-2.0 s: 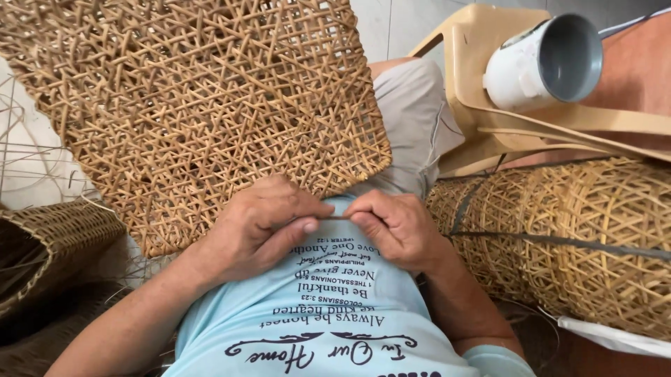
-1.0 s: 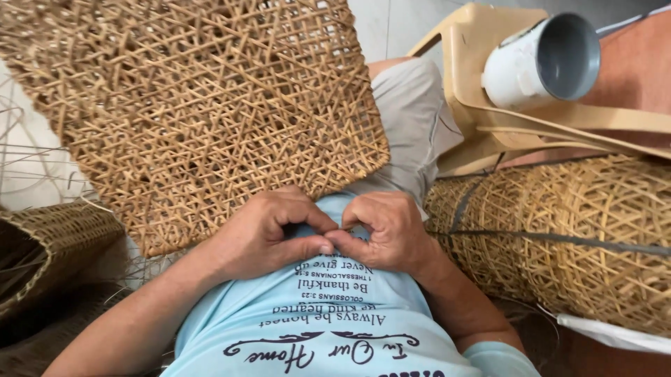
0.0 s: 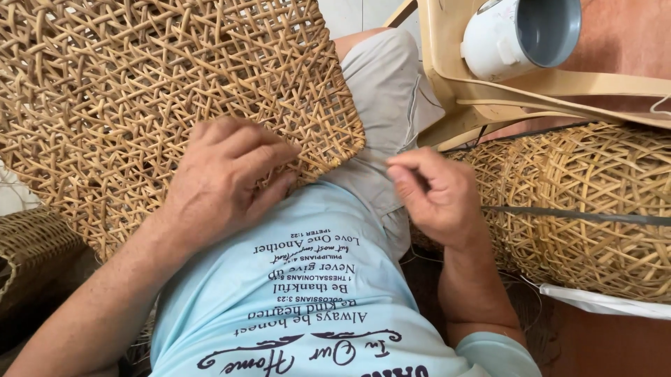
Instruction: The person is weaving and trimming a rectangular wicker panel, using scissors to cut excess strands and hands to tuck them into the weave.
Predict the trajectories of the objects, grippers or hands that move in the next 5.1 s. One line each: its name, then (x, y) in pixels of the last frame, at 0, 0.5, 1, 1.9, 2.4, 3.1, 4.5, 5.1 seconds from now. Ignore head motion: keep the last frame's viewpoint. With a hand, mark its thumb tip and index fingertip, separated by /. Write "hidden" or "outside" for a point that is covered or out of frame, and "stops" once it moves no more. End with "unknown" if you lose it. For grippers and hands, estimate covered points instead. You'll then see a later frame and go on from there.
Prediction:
thin wicker strand: (377, 167) (388, 131) (380, 120) (366, 119) (359, 117) (369, 127) (369, 123) (346, 187)
left hand: (295, 180)/(296, 151) (292, 168)/(283, 126) (292, 167)/(282, 125) (294, 168)/(285, 125) (295, 169)/(286, 127) (295, 169)/(286, 127) (295, 167)/(286, 124) (313, 204)/(322, 194)
right hand: (392, 175)/(387, 167) (402, 146)/(403, 134) (402, 124)/(403, 122) (377, 117)/(381, 121) (383, 118)/(376, 118) (380, 130)/(380, 131) (386, 123)/(393, 131) (373, 192)/(366, 192)

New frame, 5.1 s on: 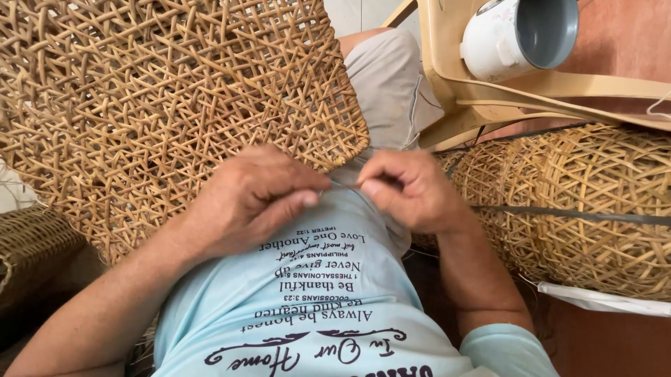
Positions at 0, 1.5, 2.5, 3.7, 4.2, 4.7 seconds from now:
thin wicker strand: (346, 185) (326, 210) (381, 136) (369, 128) (368, 117) (349, 122)
left hand: (313, 202)/(322, 193) (321, 226)/(326, 212) (300, 178)/(302, 154) (303, 183)/(303, 165) (304, 182)/(305, 164) (329, 126)/(317, 120)
right hand: (372, 190)/(365, 190) (332, 212)/(344, 214) (398, 144)/(393, 144) (385, 130)/(381, 132) (384, 115)/(379, 119) (369, 125)/(366, 128)

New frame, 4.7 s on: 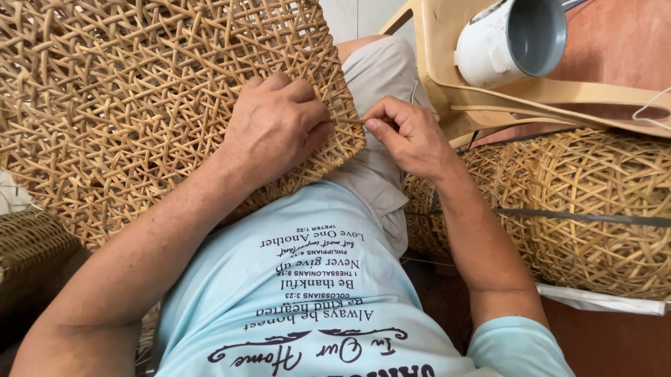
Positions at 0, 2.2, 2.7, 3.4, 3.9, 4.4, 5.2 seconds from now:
thin wicker strand: (348, 121) (218, 73) (228, 71) (244, 76) (247, 79) (253, 85) (296, 115)
right hand: (368, 124)/(365, 127) (354, 146)/(363, 121) (370, 163)/(372, 128) (369, 163)/(377, 146) (364, 191)/(371, 127) (352, 176)/(383, 153) (404, 192)/(419, 191)

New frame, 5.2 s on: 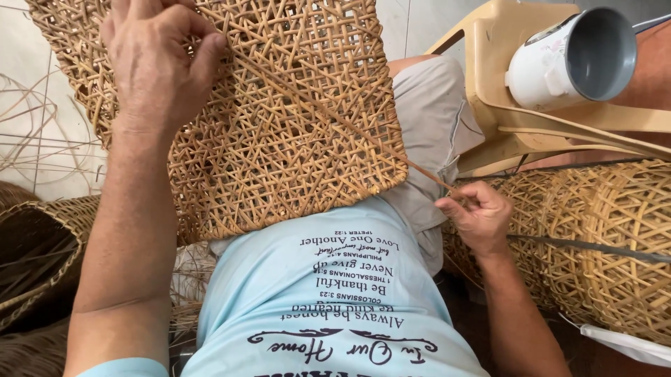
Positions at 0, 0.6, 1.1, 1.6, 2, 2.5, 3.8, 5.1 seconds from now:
thin wicker strand: (341, 121) (382, 144) (365, 128) (324, 101) (340, 121) hidden (413, 91) (321, 143)
rectangular woven wicker panel: (241, 98) (244, 95) (241, 85) (238, 95) (248, 102) (217, 128) (217, 128) (226, 128)
left hand: (224, 32)/(206, 40) (291, 78)/(278, 81) (286, 70)/(271, 73) (269, 60)/(262, 70) (334, 95)/(314, 101) (396, 145)/(361, 128) (365, 119)/(350, 110) (342, 163)/(331, 147)
right hand: (439, 203)/(454, 204) (479, 210)/(484, 227) (417, 171)/(431, 132) (355, 162)/(366, 117) (347, 133)/(327, 108) (387, 131)/(371, 114) (397, 133)/(398, 125) (351, 152)/(340, 147)

